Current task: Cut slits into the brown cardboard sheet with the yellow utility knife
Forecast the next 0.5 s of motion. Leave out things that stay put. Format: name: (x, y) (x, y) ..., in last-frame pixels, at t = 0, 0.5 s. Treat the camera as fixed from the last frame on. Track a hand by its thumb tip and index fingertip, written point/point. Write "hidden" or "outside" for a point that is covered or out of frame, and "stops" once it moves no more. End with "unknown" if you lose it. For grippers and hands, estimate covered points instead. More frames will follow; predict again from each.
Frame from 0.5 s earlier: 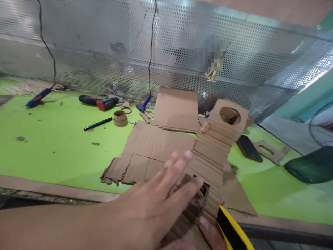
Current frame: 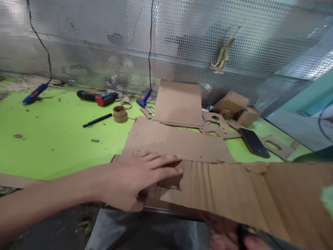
yellow utility knife: (240, 213) (240, 201)
creased cardboard strip with round and square holes: (229, 193) (194, 165)
left hand: (145, 201)/(183, 174) (148, 190)/(170, 151)

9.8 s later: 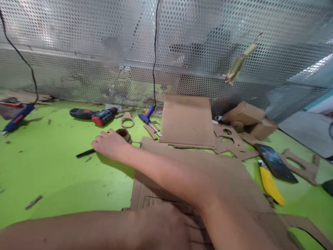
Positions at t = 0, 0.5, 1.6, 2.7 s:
black marker pen: (89, 152) (162, 142) (202, 167) (209, 156)
left hand: outside outside (179, 179)/(178, 170) (197, 224)/(186, 229)
right hand: (103, 142)/(99, 144) (163, 151)/(156, 149) (201, 163)/(195, 169) (207, 153)/(202, 158)

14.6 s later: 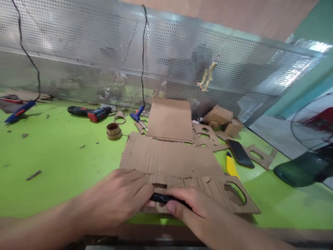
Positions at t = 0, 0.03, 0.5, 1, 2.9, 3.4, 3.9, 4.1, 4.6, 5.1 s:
yellow utility knife: (231, 166) (231, 166) (231, 166) (231, 166) hidden (181, 149) (173, 158) (173, 158) (173, 162) (174, 162)
creased cardboard strip with round and square holes: (200, 187) (200, 187) (200, 187) hidden (174, 132) stops
black marker pen: (169, 200) (168, 199) (165, 192) (130, 144) (128, 147) stops
left hand: (151, 201)/(142, 204) (151, 201)/(142, 204) (154, 197)/(145, 199) (128, 147)/(120, 153) (155, 156)/(157, 159) (154, 156)/(158, 159) (155, 147)/(157, 150) (155, 148)/(157, 153) (157, 157)/(156, 159) (157, 157)/(155, 161)
right hand: (168, 205)/(157, 202) (168, 202)/(159, 205) (169, 203)/(170, 201) unknown

